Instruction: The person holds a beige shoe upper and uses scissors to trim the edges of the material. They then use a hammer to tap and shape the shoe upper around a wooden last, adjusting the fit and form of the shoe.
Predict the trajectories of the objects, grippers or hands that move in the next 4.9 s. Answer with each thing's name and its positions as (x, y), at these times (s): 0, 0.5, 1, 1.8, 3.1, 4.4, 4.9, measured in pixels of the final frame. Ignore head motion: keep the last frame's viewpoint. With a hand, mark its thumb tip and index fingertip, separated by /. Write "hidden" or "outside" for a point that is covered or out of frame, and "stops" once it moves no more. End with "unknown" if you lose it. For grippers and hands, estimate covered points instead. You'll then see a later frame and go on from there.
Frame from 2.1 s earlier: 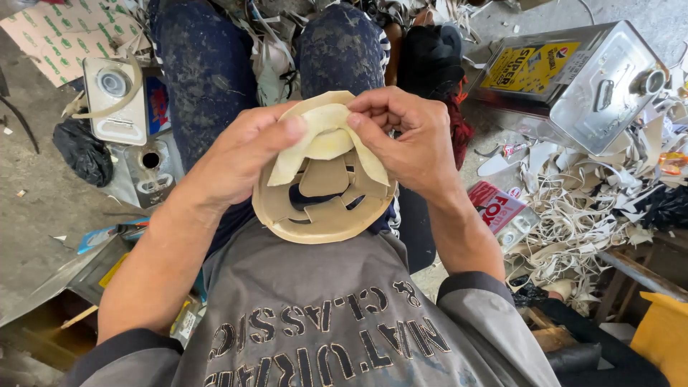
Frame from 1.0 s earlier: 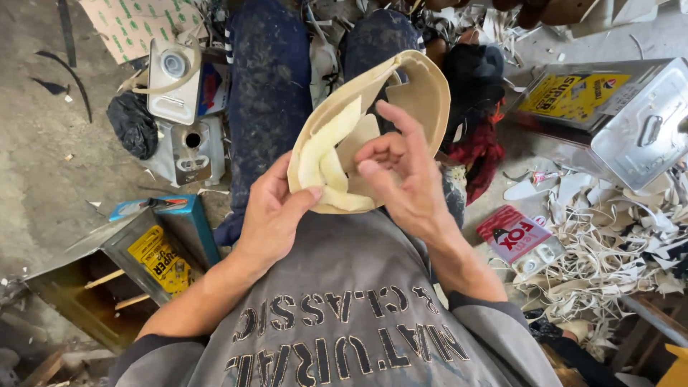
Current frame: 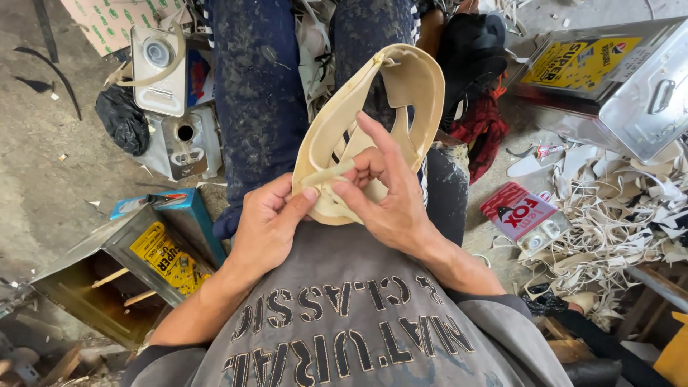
beige shoe upper: (363, 134) (371, 144) (366, 144) (362, 143) (361, 149) (346, 103) (345, 95)
left hand: (311, 195)/(323, 187) (321, 187)/(328, 181) (310, 181)/(318, 182) (312, 176)/(318, 155) (307, 151)/(309, 156) (279, 141)/(298, 148) (298, 137)/(310, 146)
right hand: (339, 189)/(362, 119) (342, 208)/(357, 140) (355, 183)/(365, 123) (331, 179)/(344, 107) (321, 163)/(332, 132) (337, 152)/(343, 155) (324, 137)/(333, 140)

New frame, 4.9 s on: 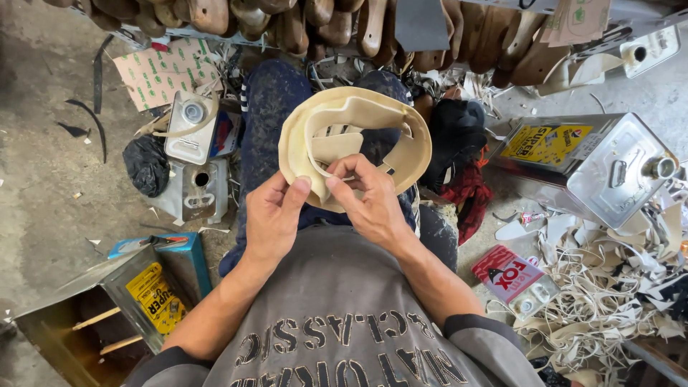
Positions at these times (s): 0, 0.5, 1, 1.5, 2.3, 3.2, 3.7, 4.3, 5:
beige shoe upper: (346, 146) (336, 140) (321, 136) (336, 135) (354, 173) (359, 203) (366, 198) (354, 174) (329, 166)
left hand: (307, 177)/(316, 186) (280, 174)/(291, 150) (290, 172)/(290, 161) (308, 177)/(303, 149) (325, 132)/(346, 118) (367, 181)/(354, 185) (360, 163)/(346, 191) (333, 161)/(336, 157) (299, 136)/(309, 133)
right hand: (328, 179)/(334, 182) (321, 169)/(326, 172) (307, 193)/(341, 125) (326, 172)/(345, 120) (419, 148)/(448, 107) (387, 183)/(393, 171) (397, 155)/(383, 146) (398, 157)/(389, 159) (479, 81)/(483, 67)

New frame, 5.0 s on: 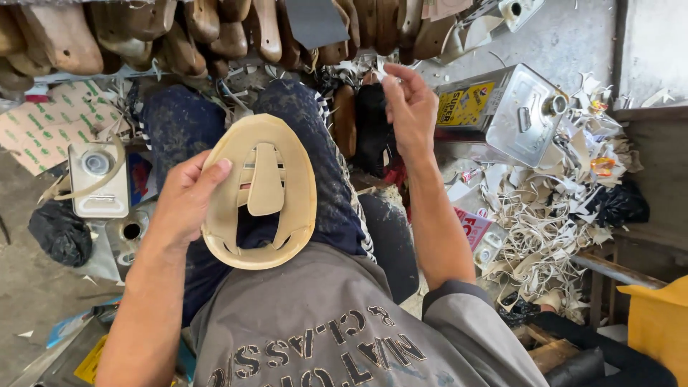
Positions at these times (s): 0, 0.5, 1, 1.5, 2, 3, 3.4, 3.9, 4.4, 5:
beige shoe upper: (262, 189) (260, 185) (258, 200) (249, 214) (242, 223) (257, 238) (261, 239) (268, 239) stops
black-handled scissors: hidden hidden hidden (367, 154) (324, 212) (317, 224) (317, 222) (324, 217) (330, 221) (333, 221)
left hand: (223, 167)/(233, 161) (231, 174)/(238, 146) (241, 162)/(261, 149) (212, 170)/(224, 174) (199, 184)/(221, 182) (213, 216)/(235, 204) (222, 217)/(245, 205) (239, 215)/(251, 208) (264, 218)/(271, 215) (266, 216)/(266, 233)

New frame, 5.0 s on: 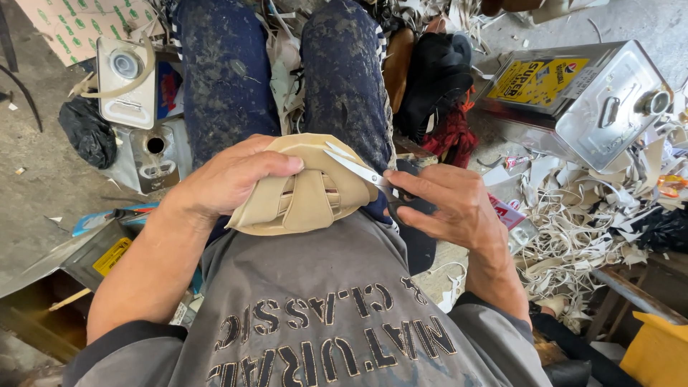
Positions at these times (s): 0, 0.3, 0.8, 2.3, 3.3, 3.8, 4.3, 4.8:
beige shoe upper: (305, 189) (308, 189) (309, 186) (304, 80) (178, 95) (183, 100) (199, 120) (200, 125)
black-handled scissors: (375, 180) (380, 180) (380, 168) (408, 112) (340, 168) (338, 173) (336, 179) (340, 171)
left hand: (304, 160)/(300, 178) (311, 166)/(310, 174) (296, 157)/(314, 172) (348, 188)/(343, 124) (263, 155)/(212, 96) (256, 152)/(207, 101) (278, 162)/(246, 113) (280, 170)/(234, 121)
right hand: (399, 204)/(389, 179) (401, 202)/(391, 175) (398, 188)/(388, 166) (376, 133)/(389, 110) (347, 209)/(349, 168) (347, 201)/(348, 166) (348, 205)/(346, 170) (350, 204)/(351, 166)

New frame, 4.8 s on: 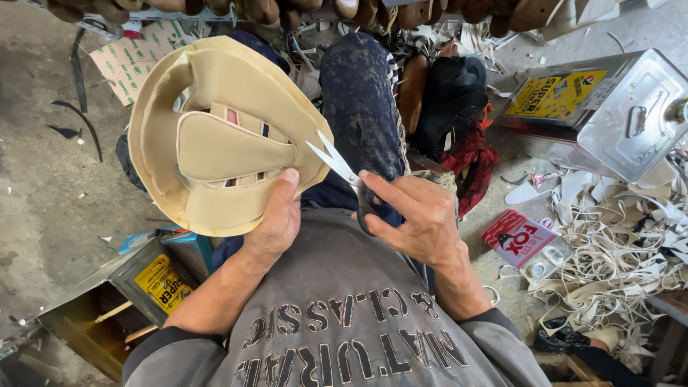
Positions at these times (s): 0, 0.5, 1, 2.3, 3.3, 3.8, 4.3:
beige shoe upper: (229, 144) (232, 144) (251, 146) (245, 155) (247, 155) (303, 120) (285, 104)
black-handled scissors: (353, 180) (354, 176) (345, 188) (351, 176) (342, 186) (400, 191) (406, 190)
left hand: (299, 182)/(258, 139) (294, 181)/(260, 146) (303, 176)/(272, 126) (310, 193)/(281, 159) (307, 183)/(281, 141) (340, 165)/(332, 135) (312, 148)/(307, 125)
right hand: (363, 210)/(362, 174) (368, 204)/(364, 173) (365, 205)/(357, 176) (361, 206)/(361, 173) (363, 203)/(356, 172) (400, 220)/(401, 179) (393, 203)/(405, 169)

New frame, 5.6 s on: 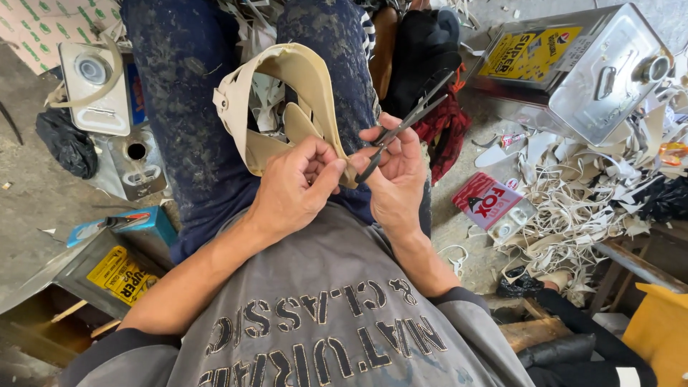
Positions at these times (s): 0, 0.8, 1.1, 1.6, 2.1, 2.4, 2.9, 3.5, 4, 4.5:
beige shoe upper: (288, 118) (287, 122) (289, 120) (288, 125) (290, 123) (323, 174) (238, 219) (251, 212) stops
black-handled scissors: (396, 131) (394, 133) (398, 131) (392, 130) (395, 128) (398, 112) (413, 132) (361, 185) (350, 188) (354, 186)
left hand: (341, 163)/(333, 172) (337, 158)/(339, 163) (330, 158)/(333, 164) (338, 152)/(339, 160) (330, 152)/(333, 159) (318, 194)/(337, 101) (255, 188)/(305, 185) (252, 185)/(298, 176) (252, 190)/(301, 181) (255, 191)/(306, 185)
right hand: (354, 158)/(388, 118) (355, 160)/(391, 119) (359, 157)/(392, 120) (355, 160)/(388, 118) (362, 158)/(393, 118) (378, 179)/(377, 111) (378, 183)/(395, 129) (382, 201)/(375, 167) (374, 204)/(359, 170) (380, 202)/(365, 168)

